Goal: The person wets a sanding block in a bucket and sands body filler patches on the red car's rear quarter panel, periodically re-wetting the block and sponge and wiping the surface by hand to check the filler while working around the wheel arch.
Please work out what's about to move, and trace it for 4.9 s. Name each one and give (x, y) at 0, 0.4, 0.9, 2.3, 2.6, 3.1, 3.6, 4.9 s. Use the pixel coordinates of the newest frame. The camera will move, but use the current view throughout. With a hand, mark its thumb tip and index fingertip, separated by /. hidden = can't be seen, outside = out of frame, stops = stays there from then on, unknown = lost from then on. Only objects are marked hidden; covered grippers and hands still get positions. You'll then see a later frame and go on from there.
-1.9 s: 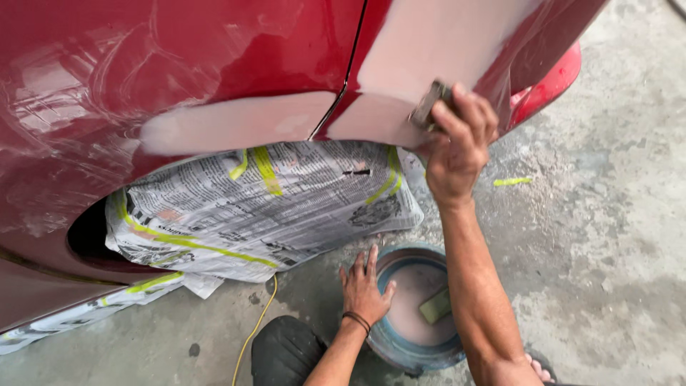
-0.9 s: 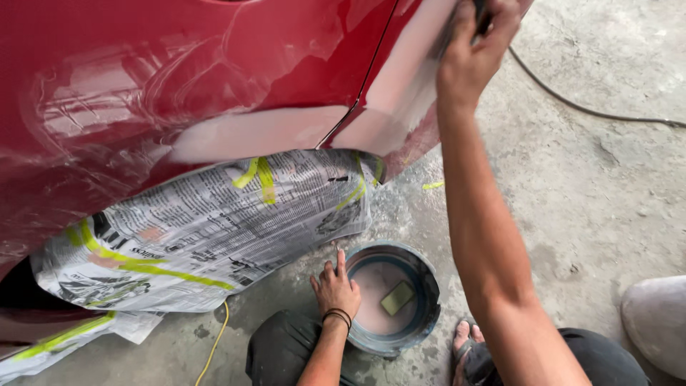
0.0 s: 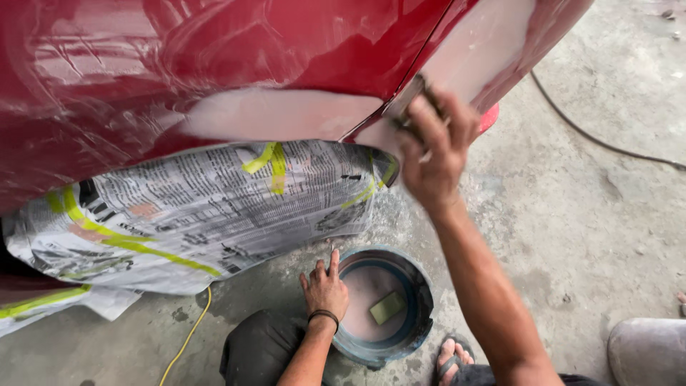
wooden sanding block: (409, 104) (432, 74) (424, 91) (446, 81) (518, 35) (455, 100) (432, 126) (455, 72)
dark sandpaper sheet: (406, 107) (424, 86) (418, 101) (439, 90) (514, 34) (452, 102) (429, 127) (450, 74)
right hand: (424, 104)/(438, 76) (413, 113)/(431, 84) (412, 114)/(430, 85) (444, 80)/(474, 55) (488, 51)/(509, 39) (443, 103)/(460, 90) (424, 128)/(426, 118) (432, 89)/(463, 66)

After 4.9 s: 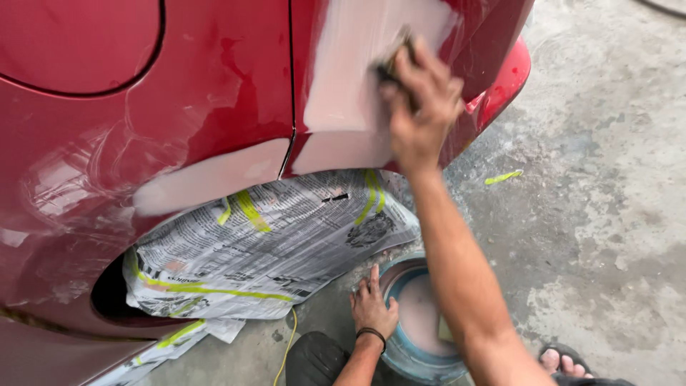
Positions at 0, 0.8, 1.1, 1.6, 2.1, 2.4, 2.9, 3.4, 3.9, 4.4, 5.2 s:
wooden sanding block: (397, 64) (416, 135) (416, 67) (383, 45) (370, 63) outside (413, 60) (402, 257) (363, 271) (368, 267) (380, 275)
dark sandpaper sheet: (392, 69) (413, 140) (412, 71) (378, 50) (365, 72) outside (408, 61) (399, 259) (362, 273) (366, 268) (397, 278)
left hand: (394, 296)/(373, 257) (394, 296)/(373, 259) (393, 297)/(372, 259) (392, 297)/(372, 258) (391, 292)/(377, 256) (394, 292)/(381, 256) (404, 289)/(383, 254) (406, 256)/(399, 233) (373, 272)/(356, 251) (380, 270)/(365, 249) (398, 277)/(391, 252)
right hand: (384, 89)/(399, 56) (409, 125)/(420, 104) (408, 106)/(418, 81) (383, 78)/(390, 45) (375, 65)/(385, 27) (385, 18)/outside (411, 82)/(423, 53) (413, 266)/(412, 253) (435, 324)/(432, 303) (443, 317)/(437, 298) (445, 305)/(442, 286)

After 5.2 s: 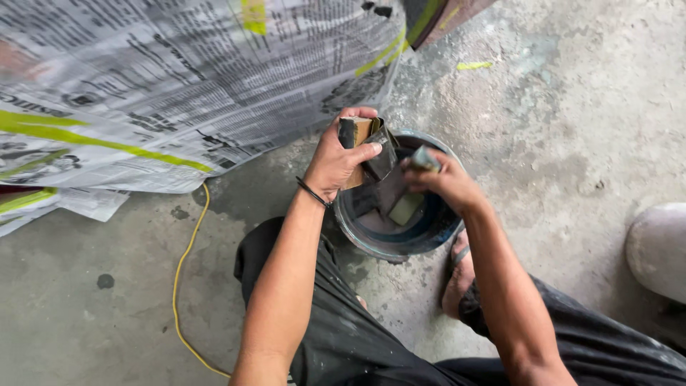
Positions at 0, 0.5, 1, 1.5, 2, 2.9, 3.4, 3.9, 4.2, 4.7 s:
wooden sanding block: (356, 145) (377, 156) (378, 172) (378, 186) (379, 197) (414, 153) (442, 117) (425, 137) (430, 147) (431, 137)
dark sandpaper sheet: (378, 150) (414, 145) (446, 119) (442, 126) (452, 121) (418, 117) (424, 123) (396, 122) stops
small light blue block: (424, 161) (415, 167) (405, 173) (395, 180) (395, 180) hidden hidden hidden hidden hidden
left hand: (381, 150)/(375, 118) (397, 165)/(395, 122) (396, 181)/(389, 160) (387, 205)/(368, 160) (373, 200)/(384, 158) (391, 127)/(395, 102) (398, 124)/(398, 131) (408, 121)/(417, 135) (393, 125)/(396, 126) (382, 177)/(377, 175)
right hand: (409, 185)/(405, 166) (436, 132)/(434, 126) (476, 110)/(475, 102) (467, 114)/(472, 99) (466, 117)/(474, 96) (439, 129)/(399, 126) (449, 130)/(436, 107) (449, 134)/(427, 118) (431, 140)/(402, 131) (374, 175)/(398, 152)

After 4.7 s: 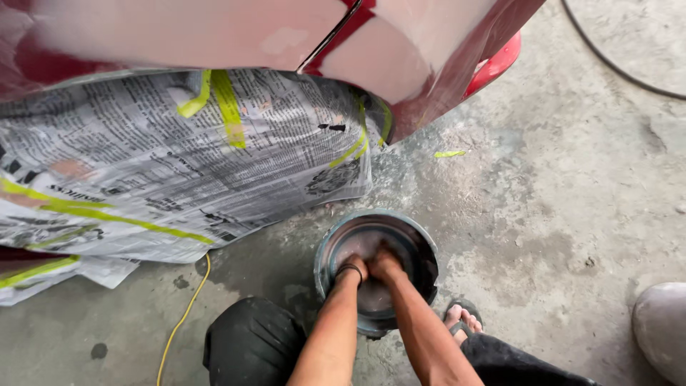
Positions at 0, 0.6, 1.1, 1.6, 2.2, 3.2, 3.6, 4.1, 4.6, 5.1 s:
wooden sanding block: (402, 218) (398, 206) (392, 213) (359, 205) (360, 199) (389, 74) (358, 83) (350, 71) (405, 30) (402, 81)
dark sandpaper sheet: (371, 206) (372, 205) (378, 207) (355, 197) (354, 198) (376, 72) (349, 81) (338, 66) (392, 18) (397, 76)
left hand: (371, 254)/(367, 252) (358, 212)/(369, 191) (369, 211)/(391, 184) (338, 201)/(349, 178) (369, 239)/(372, 246) (304, 161)/(309, 143) (346, 237)/(331, 210) (314, 230)/(302, 215) (307, 234)/(301, 218) (307, 241)/(301, 223)
right hand: (362, 251)/(385, 230) (393, 227)/(399, 198) (381, 227)/(397, 198) (354, 216)/(355, 191) (361, 211)/(360, 195) (367, 97)/(406, 85) (328, 79)/(364, 68) (314, 61)/(352, 65) (339, 48)/(380, 52) (394, 64)/(405, 77)

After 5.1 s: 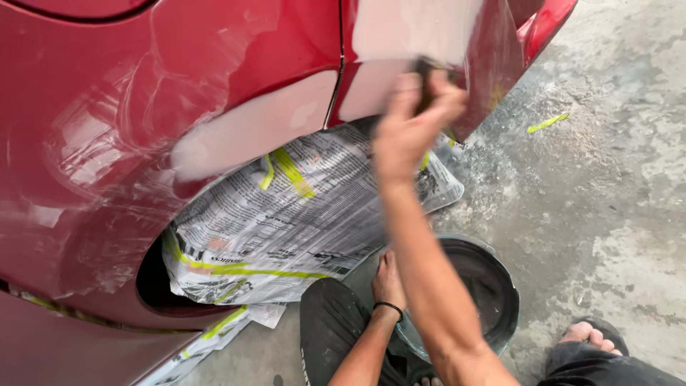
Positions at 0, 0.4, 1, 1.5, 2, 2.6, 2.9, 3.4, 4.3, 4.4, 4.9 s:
wooden sanding block: (432, 86) (448, 82) (403, 117) (443, 108) (366, 113) (363, 121) (387, 100) (409, 94) (453, 57) (415, 96) (434, 94)
dark sandpaper sheet: (426, 84) (442, 81) (396, 119) (437, 110) (359, 117) (357, 125) (379, 104) (400, 99) (442, 59) (405, 98) (424, 96)
right hand: (416, 76)/(436, 79) (434, 82)/(454, 75) (421, 130)/(417, 128) (425, 117)/(420, 120) (378, 118)/(365, 115) (367, 113)/(372, 100) (384, 103)/(395, 79) (402, 103)/(420, 81) (421, 84)/(445, 66) (409, 95)/(433, 75) (421, 95)/(443, 80)

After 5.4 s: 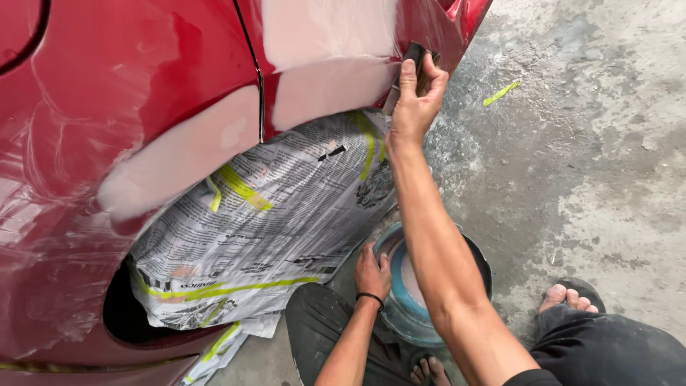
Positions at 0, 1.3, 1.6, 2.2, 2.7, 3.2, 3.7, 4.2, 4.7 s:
wooden sanding block: (413, 75) (355, 106) (393, 87) (382, 83) (407, 48) (425, 91) (392, 89) (386, 45) (353, 103)
dark sandpaper sheet: (407, 73) (348, 111) (387, 92) (375, 86) (399, 51) (419, 95) (386, 94) (376, 48) (343, 107)
right hand: (389, 77)/(404, 71) (360, 112)/(369, 95) (365, 100)/(378, 79) (360, 94)/(379, 73) (385, 80)/(403, 62) (394, 91)/(415, 65) (373, 100)/(375, 78) (360, 80)/(377, 54) (351, 89)/(370, 66)

